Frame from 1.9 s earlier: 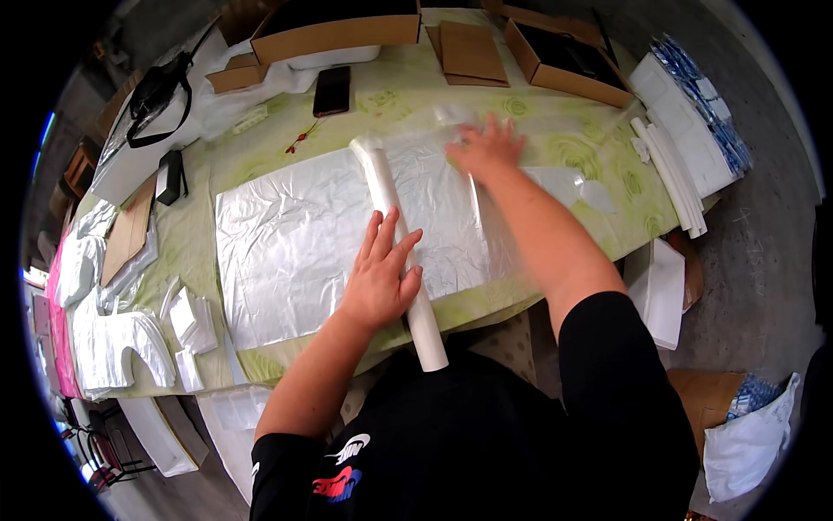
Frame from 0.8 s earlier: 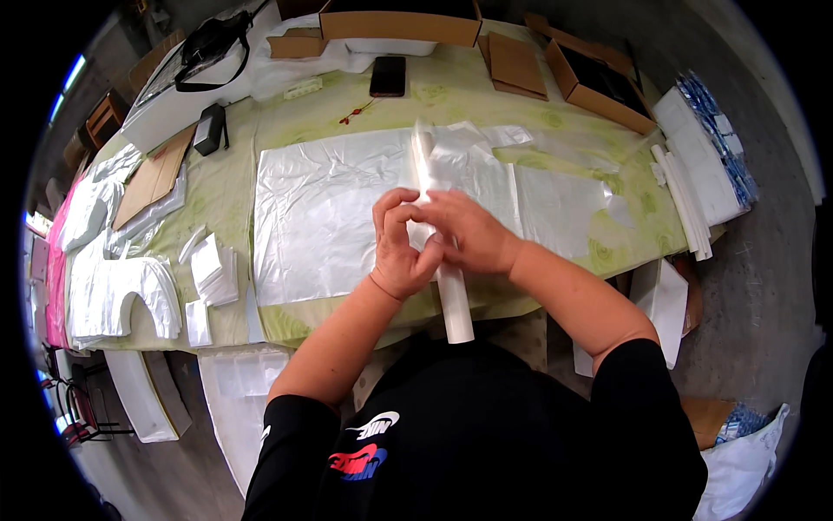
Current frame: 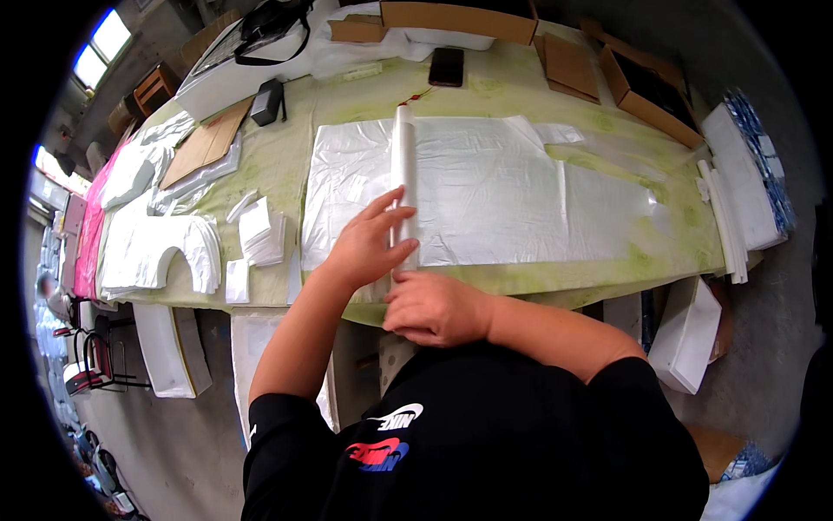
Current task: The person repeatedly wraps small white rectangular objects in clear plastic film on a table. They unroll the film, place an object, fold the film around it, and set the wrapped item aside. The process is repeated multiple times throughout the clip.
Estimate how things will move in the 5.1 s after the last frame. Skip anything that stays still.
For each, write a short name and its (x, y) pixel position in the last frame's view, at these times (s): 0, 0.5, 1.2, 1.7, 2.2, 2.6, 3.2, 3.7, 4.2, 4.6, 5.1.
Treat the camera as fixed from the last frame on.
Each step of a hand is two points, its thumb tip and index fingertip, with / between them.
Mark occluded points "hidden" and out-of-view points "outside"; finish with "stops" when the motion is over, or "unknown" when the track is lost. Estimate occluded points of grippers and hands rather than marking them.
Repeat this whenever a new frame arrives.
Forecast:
white foam tube: (404, 215) (318, 221) (396, 231) (467, 237) (518, 262) (526, 263) (532, 279) (593, 381) (573, 278) (567, 195) (579, 189)
translucent plastic bag: (401, 185) (319, 195) (379, 187) (442, 191) (490, 231) (494, 227) (490, 239) (499, 242) (504, 246) stops
left hand: (404, 238)/(412, 215) (343, 233)/(316, 192) (394, 201)/(362, 164) (470, 208)/(421, 168) (471, 169)/(445, 137) (452, 162)/(443, 149) (449, 169)/(441, 163) (453, 173)/(448, 162) (509, 315)/(538, 276) (485, 304)/(517, 292) (476, 289)/(516, 258)
right hand: (406, 333)/(395, 328) (434, 336)/(428, 333) (452, 303)/(448, 260) (486, 256)/(479, 257) (526, 291)/(530, 275) (541, 299)/(541, 288) (544, 331)/(545, 297) (601, 434)/(602, 411) (607, 336)/(609, 302) (596, 240)/(602, 212) (601, 242)/(607, 211)

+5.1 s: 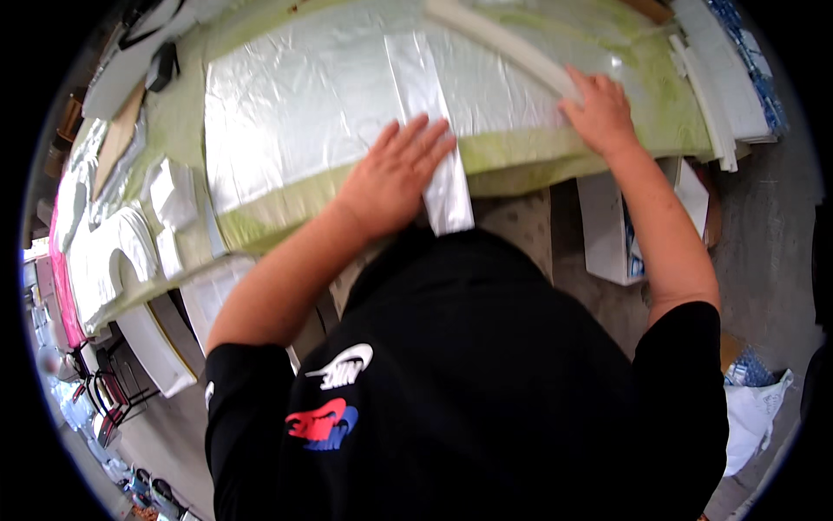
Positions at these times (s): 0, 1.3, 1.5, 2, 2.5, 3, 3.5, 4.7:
white foam tube: (518, 49) (564, 39) stops
translucent plastic bag: (428, 130) (438, 165) (439, 169) (443, 164) (432, 117) (410, 87) (394, 87) (453, 138)
left hand: (411, 182)/(451, 137) (438, 206)/(442, 126) (439, 208)/(446, 127) (429, 195)/(438, 129) (421, 173)/(417, 124) (415, 139)/(391, 84) (438, 151)/(426, 87) (427, 151)/(428, 143)
right hand: (559, 110)/(561, 75) (457, 198)/(461, 196) (462, 208)/(461, 203) (461, 186)/(450, 182) (453, 151)/(448, 141) (426, 92)/(438, 93) (414, 94)/(419, 91) (472, 165)/(472, 150)

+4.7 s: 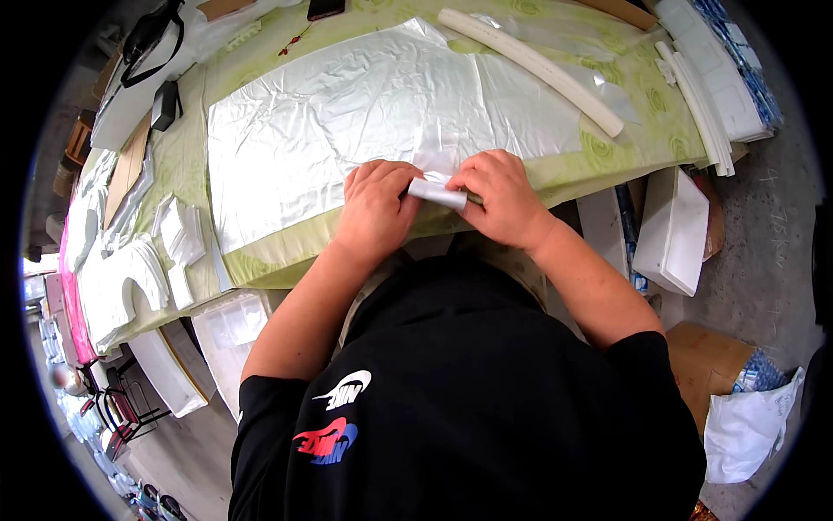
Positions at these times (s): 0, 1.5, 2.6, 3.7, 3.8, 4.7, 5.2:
translucent plastic bag: (440, 176) (453, 194) (470, 195) (475, 166) (475, 165) (468, 166) (439, 232)
left hand: (415, 190)/(416, 182) (417, 201)/(439, 176) (432, 197)/(449, 177) (443, 175)/(437, 173) (443, 175)/(437, 173) (467, 203)/(469, 156) (425, 230)/(442, 231)
right hand: (460, 201)/(458, 187) (470, 195)/(468, 187) (488, 208)/(487, 199) (479, 187)/(495, 189) (479, 186)/(495, 189) (475, 184)/(483, 150) (462, 227)/(457, 195)

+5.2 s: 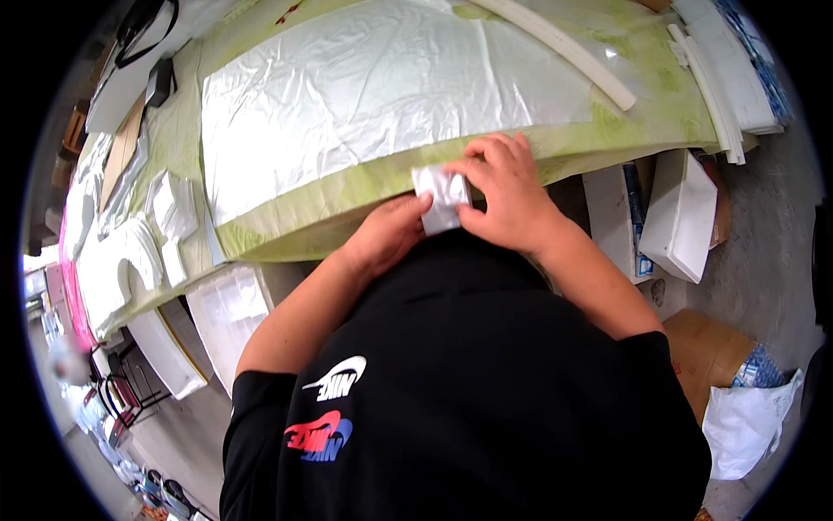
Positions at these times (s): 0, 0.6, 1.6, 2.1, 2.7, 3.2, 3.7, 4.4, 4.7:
white foam tube: (561, 42) (561, 42) (561, 42) (531, 27) (460, 47) (460, 85) (462, 86) (475, 87) (475, 87)
translucent plastic bag: (441, 198) (420, 181) (181, 257) (171, 261) stops
left hand: (426, 197)/(444, 201) (403, 190)/(387, 181) (175, 267)/(173, 250) (184, 247)/(185, 241) (460, 120)/(465, 81) (466, 125)/(464, 88) (467, 132)/(466, 93) (495, 106)/(507, 76) (546, 122)/(536, 100)
right hand: (466, 195)/(460, 161) (445, 167)/(454, 138) (416, 168)/(410, 155) (580, 81)/(583, 50) (490, 148)/(498, 99) (524, 49)/(535, 19) (543, 10)/outside (547, 181)/(549, 169) (529, 205)/(528, 194)

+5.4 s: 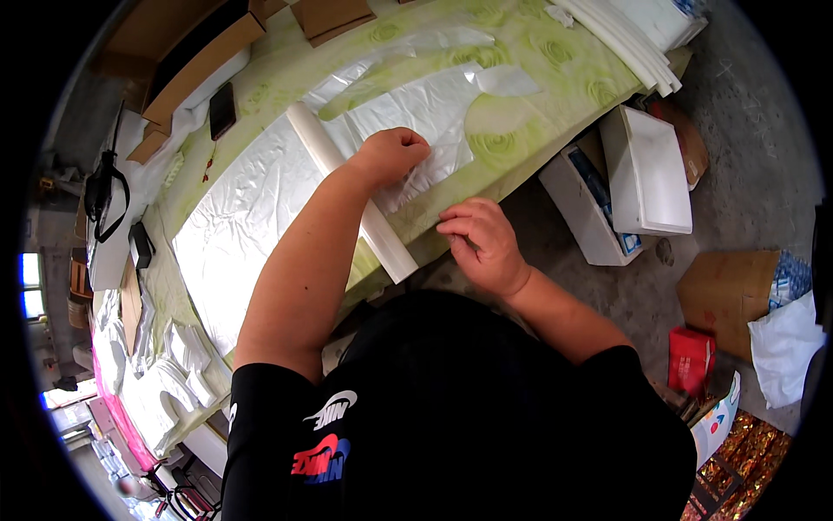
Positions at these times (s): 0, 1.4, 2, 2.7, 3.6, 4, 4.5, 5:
translucent plastic bag: (325, 198) (330, 186) (334, 185) (360, 178) (352, 170) (346, 174) stops
left hand: (426, 153)/(421, 155) (246, 194)/(245, 193) (257, 118)/(267, 117) (454, 127)/(440, 107) (427, 161)/(420, 159) (408, 142)/(409, 147) (390, 133)/(394, 134) (402, 94)/(395, 98)
right hand: (453, 236)/(445, 228) (493, 84)/(507, 81) (492, 84)/(491, 75) (479, 87)/(478, 79) (480, 90)/(475, 84) (469, 102)/(466, 98) (441, 135)/(434, 122) (435, 127)/(411, 92)

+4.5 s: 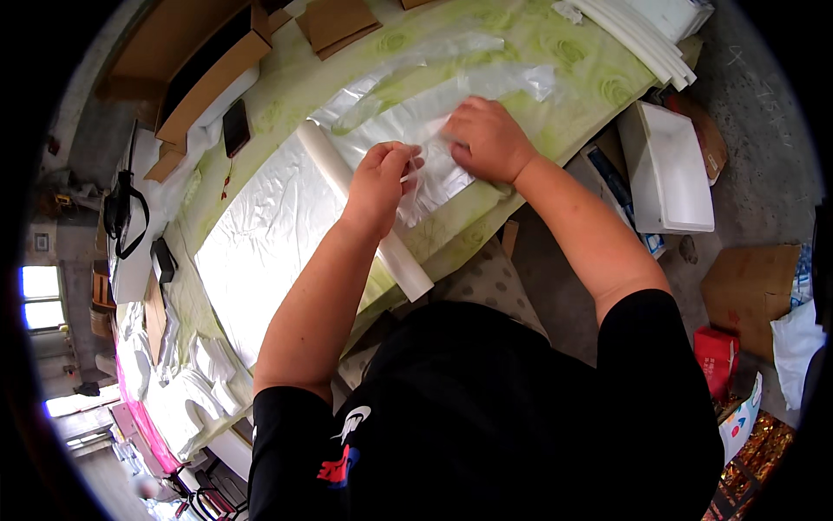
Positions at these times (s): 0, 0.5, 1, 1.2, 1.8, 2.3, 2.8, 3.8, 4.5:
white foam tube: (363, 208) (363, 208) (363, 208) (363, 208) (346, 221) (318, 237) (310, 241) (297, 256) (260, 296)
translucent plastic bag: (364, 189) (362, 184) (320, 207) (323, 221) (318, 223) (305, 227) (330, 201) (301, 227) (266, 259)
left hand: (404, 147)/(408, 147) (412, 107)/(407, 110) (253, 180)/(249, 170) (246, 246)/(233, 239) (348, 229)/(326, 192) (339, 232)/(344, 211) (344, 250)/(337, 227) (320, 245)/(292, 224) (268, 263)/(278, 257)
right hand: (456, 145)/(449, 132) (450, 136)/(423, 103) (450, 123)/(444, 83) (455, 122)/(448, 87) (460, 125)/(450, 101) (369, 234)/(350, 211) (337, 135)/(347, 112) (325, 232)/(288, 205) (312, 326)/(304, 325)

